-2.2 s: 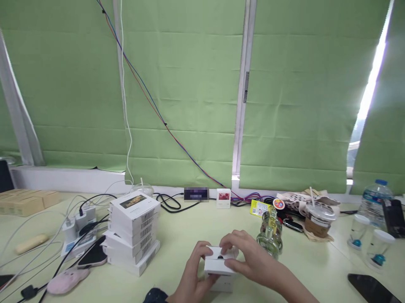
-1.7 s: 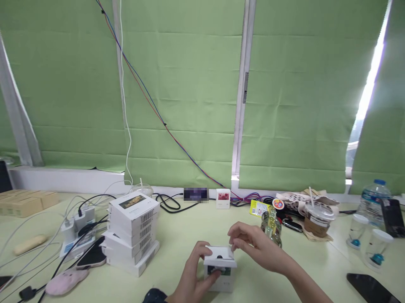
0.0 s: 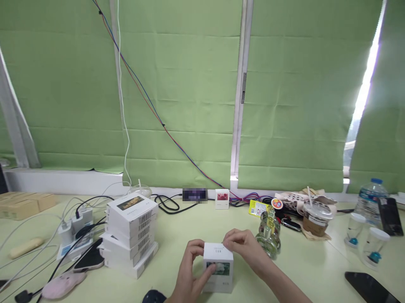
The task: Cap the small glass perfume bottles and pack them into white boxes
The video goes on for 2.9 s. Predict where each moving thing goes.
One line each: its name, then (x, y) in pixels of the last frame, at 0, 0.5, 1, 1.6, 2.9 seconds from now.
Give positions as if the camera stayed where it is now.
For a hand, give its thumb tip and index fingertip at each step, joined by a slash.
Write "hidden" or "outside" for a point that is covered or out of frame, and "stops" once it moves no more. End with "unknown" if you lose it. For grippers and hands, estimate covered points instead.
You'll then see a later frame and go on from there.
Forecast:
white box with white flower picture: (218, 268) (218, 270) (216, 266) (206, 255) (206, 258)
left hand: (210, 263)/(205, 257) (211, 265)/(211, 250) (215, 262)/(208, 242) (202, 242)/(201, 240) (208, 258)/(208, 242)
right hand: (222, 244)/(222, 250) (222, 247)/(223, 250) (226, 232)/(223, 242) (218, 261)/(215, 238) (213, 266)/(206, 242)

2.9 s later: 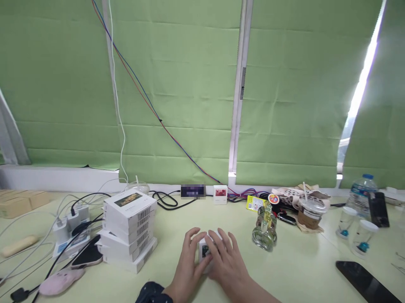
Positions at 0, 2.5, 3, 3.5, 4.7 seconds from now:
white box with white flower picture: (205, 252) (220, 197) stops
white box with yellow flower picture: (130, 205) (124, 210) (181, 207) (202, 250) (208, 248)
right hand: (212, 260)/(205, 237) (147, 200)/(155, 207) (193, 221)/(195, 214) (210, 269)/(209, 252) (251, 221)/(243, 214)

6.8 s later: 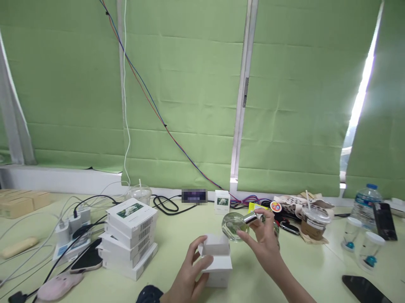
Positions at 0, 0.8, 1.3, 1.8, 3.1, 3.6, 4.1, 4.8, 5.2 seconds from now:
white box with yellow flower picture: (216, 263) (218, 267) (219, 265) (219, 265) (219, 266) (220, 274) (219, 272) (217, 268) (217, 266)
round glass perfume bottle, silver top: (235, 226) (236, 226) (248, 238) hidden (249, 233) stops
round glass perfume bottle, gold cap: hidden hidden (271, 237) (271, 237) (261, 227) (223, 242) (220, 249) (219, 253) (217, 253)
left hand: (202, 268)/(213, 263) (204, 271)/(215, 265) (203, 271)/(215, 263) (204, 269)/(215, 264) (204, 269)/(215, 262) (208, 272)/(216, 264) (223, 273)/(222, 255) (222, 273)/(220, 260) (225, 278)/(222, 261)
right hand: (242, 230)/(254, 214) (241, 228)/(252, 211) (255, 241)/(249, 228) unknown

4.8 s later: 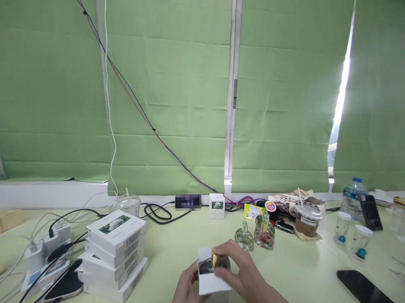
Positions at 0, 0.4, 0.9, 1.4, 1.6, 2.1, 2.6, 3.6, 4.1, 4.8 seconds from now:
white box with yellow flower picture: (213, 279) (213, 277) (214, 275) (214, 282) (215, 282) (214, 280) (215, 281) (215, 274) (215, 274) (210, 258)
left hand: (218, 284)/(216, 269) (221, 289)/(218, 270) (221, 288)/(219, 268) (221, 288)/(214, 270) (216, 283)/(202, 260) (208, 286)/(205, 270) (207, 280)/(209, 269) unknown
right hand: (219, 267)/(214, 254) (218, 265)/(211, 260) (221, 264)/(211, 264) (221, 266)/(219, 254) (223, 265)/(222, 249) (225, 266)/(220, 253) (227, 283)/(221, 256) (221, 249)/(220, 255) (221, 258)/(221, 260) (223, 265)/(216, 243)

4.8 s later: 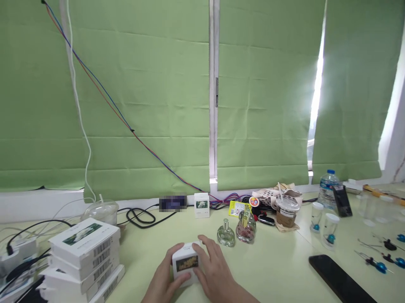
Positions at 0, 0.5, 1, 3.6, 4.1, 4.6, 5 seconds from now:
white box with yellow flower picture: (187, 263) (193, 230) (198, 218) stops
white box with white flower picture: (85, 241) (85, 241) (85, 241) hidden hidden (195, 289) (196, 293)
left hand: (185, 270)/(182, 248) (191, 233)/(188, 218) (196, 221)/(194, 208) unknown
right hand: (199, 269)/(192, 248) (252, 208)/(250, 201) (261, 208)/(260, 204) (254, 229)/(256, 221) (251, 226)/(253, 222) (255, 229)/(256, 217) (256, 230)/(252, 213)

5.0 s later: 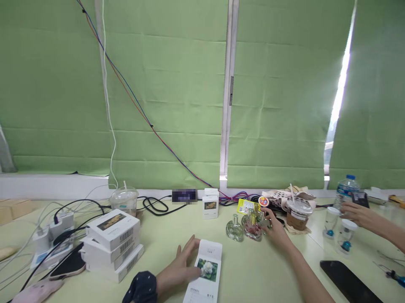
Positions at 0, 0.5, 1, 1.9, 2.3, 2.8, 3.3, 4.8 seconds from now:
white box with white flower picture: (206, 274) (200, 284) (201, 277) (206, 273) (205, 269) stops
round glass perfume bottle, silver cap: (264, 221) (274, 205) (210, 230) (206, 247) (204, 249) (203, 252) (203, 252) hidden
left hand: (198, 275)/(205, 249) (201, 259)/(195, 263) (198, 256)/(193, 270) (211, 280)/(210, 256) (210, 275)/(209, 257) (210, 273)/(209, 259) (209, 273)/(208, 255) (208, 271)/(198, 245)
right hand: (265, 227)/(261, 210) (274, 209)/(272, 194) (212, 228)/(222, 206) (216, 257)/(206, 230) (212, 261)/(202, 236) (205, 244)/(202, 240) (206, 247)/(208, 247) (211, 260)/(208, 255)

